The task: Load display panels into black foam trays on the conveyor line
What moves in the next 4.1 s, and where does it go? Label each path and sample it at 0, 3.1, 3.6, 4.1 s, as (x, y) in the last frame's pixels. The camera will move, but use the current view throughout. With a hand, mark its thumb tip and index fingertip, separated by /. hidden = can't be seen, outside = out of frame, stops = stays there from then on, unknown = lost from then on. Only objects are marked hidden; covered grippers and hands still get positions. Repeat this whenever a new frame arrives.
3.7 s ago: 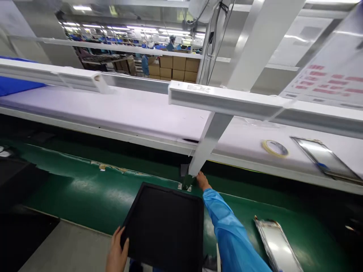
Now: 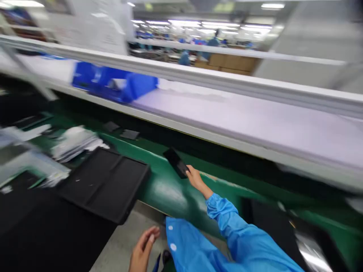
display panel: (176, 162) outside stops
display panel: (130, 134) (130, 134) (130, 134) (159, 138)

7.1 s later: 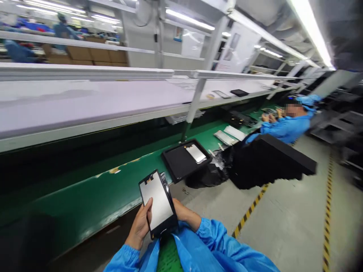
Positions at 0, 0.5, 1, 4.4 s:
display panel: (156, 201) (186, 174) (185, 160) (184, 159)

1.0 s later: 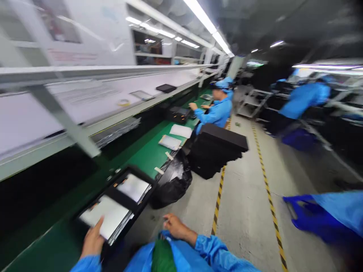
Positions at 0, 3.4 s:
left hand: (106, 221)/(106, 214) (134, 227)/(138, 221)
right hand: (164, 225)/(162, 218) (151, 244)/(150, 234)

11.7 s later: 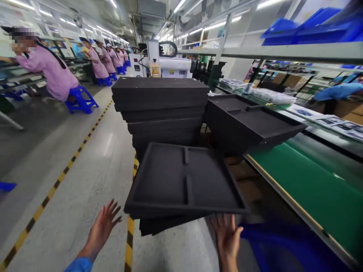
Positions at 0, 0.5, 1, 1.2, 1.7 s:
stack of black foam trays: (184, 183) (191, 170) hidden hidden hidden
left hand: (112, 204)/(120, 198) (169, 200)/(166, 188) unknown

